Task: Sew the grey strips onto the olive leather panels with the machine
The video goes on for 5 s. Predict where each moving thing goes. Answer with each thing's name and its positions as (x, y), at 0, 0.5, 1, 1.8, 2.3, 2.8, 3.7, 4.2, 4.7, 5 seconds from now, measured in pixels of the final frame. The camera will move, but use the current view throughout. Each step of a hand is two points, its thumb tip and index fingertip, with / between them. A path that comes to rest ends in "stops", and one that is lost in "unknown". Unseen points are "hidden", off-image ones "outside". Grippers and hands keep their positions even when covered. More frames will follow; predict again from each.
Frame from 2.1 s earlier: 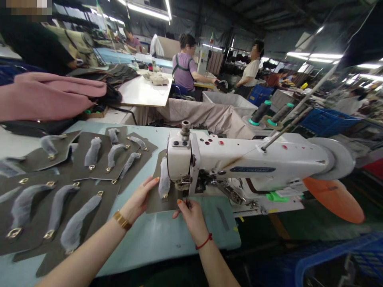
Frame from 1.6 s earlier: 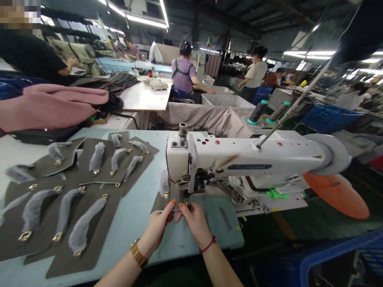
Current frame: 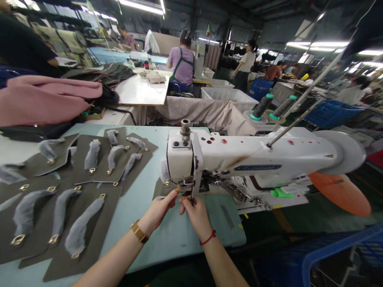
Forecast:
olive leather panel with grey handle: (166, 183) (164, 180) (156, 193) (155, 193) (149, 197) (146, 201) (146, 204) (148, 197) (150, 185) (153, 182)
small dark thread snips: (192, 202) (189, 219) (190, 220) (187, 198) (190, 196) (190, 197) (191, 212) (190, 205) (190, 198) (189, 196)
right hand: (184, 198)/(180, 206) (183, 220)/(180, 227) (184, 219)/(183, 230) (181, 191)/(177, 201) (182, 192)/(181, 202) (183, 192)/(180, 199) (184, 206)/(179, 217) (183, 199)/(180, 214) (183, 191)/(177, 204) (183, 188)/(176, 199)

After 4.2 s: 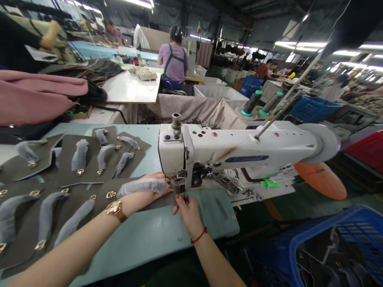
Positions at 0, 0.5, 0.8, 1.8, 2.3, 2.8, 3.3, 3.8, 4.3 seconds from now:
olive leather panel with grey handle: (142, 194) (144, 182) (147, 180) (140, 189) (138, 190) (144, 204) (150, 216) (147, 220) (163, 233)
small dark thread snips: (186, 199) (185, 193) (184, 191) (186, 225) (185, 228) (189, 225) (182, 197) (175, 195) (182, 195)
left hand: (172, 188)/(173, 186) (168, 181)/(164, 184) (167, 179)/(162, 183) (173, 186)/(172, 197) (173, 182)/(172, 193) unknown
right hand: (178, 194)/(176, 209) (177, 187)/(172, 199) (178, 184)/(171, 194) (187, 225)/(185, 228) (187, 226)/(185, 228) (188, 221)/(186, 226) (177, 191)/(172, 204) (170, 190)/(170, 202) (175, 193)/(177, 202)

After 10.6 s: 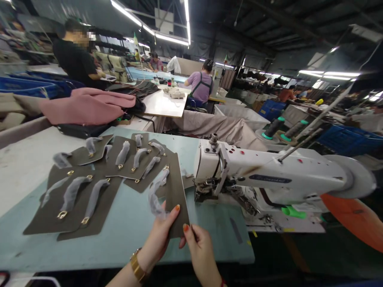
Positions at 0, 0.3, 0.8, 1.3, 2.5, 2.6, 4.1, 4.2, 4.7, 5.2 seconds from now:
olive leather panel with grey handle: (188, 181) (188, 181) (188, 181) (188, 181) (188, 181) (188, 181) (188, 181) (188, 181) (154, 175) (144, 193)
olive leather panel with grey handle: (166, 195) (179, 181) (183, 176) (186, 173) (184, 171) (184, 170) (174, 203) (174, 203) (174, 203) (172, 206)
small dark thread snips: (195, 235) (200, 210) (202, 204) (201, 204) (198, 212) (198, 215) hidden (219, 238) (201, 224) (184, 191)
right hand: (187, 224)/(183, 244) (194, 204)/(190, 215) (196, 198)/(194, 211) (196, 198)/(192, 207) (193, 205)/(188, 213) (192, 208)/(187, 216) unknown

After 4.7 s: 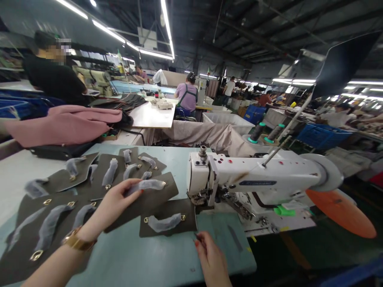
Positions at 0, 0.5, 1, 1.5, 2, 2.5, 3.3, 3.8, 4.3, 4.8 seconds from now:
olive leather panel with grey handle: (145, 195) (136, 217) hidden hidden hidden hidden hidden hidden hidden hidden
olive leather panel with grey handle: (168, 220) (167, 224) (173, 223) (167, 224) (163, 221) (164, 216) (163, 216) (161, 216) (162, 212) (162, 205)
small dark thread snips: (199, 238) (179, 205) (210, 233) (198, 226) (199, 224) (200, 226) (201, 227) (199, 228) (200, 225) (200, 218)
left hand: (142, 191)/(142, 183) (129, 214)/(132, 201) (165, 211)/(174, 201) (185, 222)/(187, 204) (186, 222)/(187, 207) (184, 220)/(186, 204) (183, 215)/(185, 203) (183, 217)/(186, 205) (184, 214)/(186, 205) (180, 206)/(180, 205)
right hand: (198, 241)/(196, 239) (180, 209)/(182, 210) (203, 226)/(201, 232) (194, 219)/(189, 224) (194, 218)/(192, 229) (194, 221)/(190, 228) (196, 221)/(191, 238) (194, 222)/(193, 241) (193, 220)/(195, 237) (193, 212)/(193, 225)

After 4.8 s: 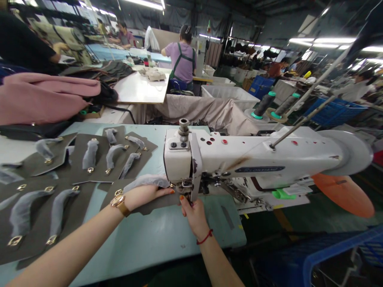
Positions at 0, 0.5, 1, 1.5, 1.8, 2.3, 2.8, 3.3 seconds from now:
olive leather panel with grey handle: (142, 192) (143, 187) (151, 196) (148, 198) (150, 197) (147, 198) (148, 197) (147, 195)
small dark thread snips: (190, 202) (189, 198) (188, 197) (191, 199) (191, 200) (191, 198) (194, 208) (192, 222)
left hand: (168, 190)/(168, 188) (169, 187)/(165, 189) (174, 200)/(178, 206) (176, 195)/(172, 207) (176, 194)/(174, 208) (178, 193)/(173, 205) (178, 191)/(173, 203) (178, 186)/(172, 200)
right hand: (182, 196)/(183, 209) (183, 190)/(181, 206) (182, 190)/(182, 207) (183, 192)/(182, 206) (183, 193)/(182, 207) (183, 193)/(184, 205) (187, 204)/(185, 213) (184, 219)/(184, 228)

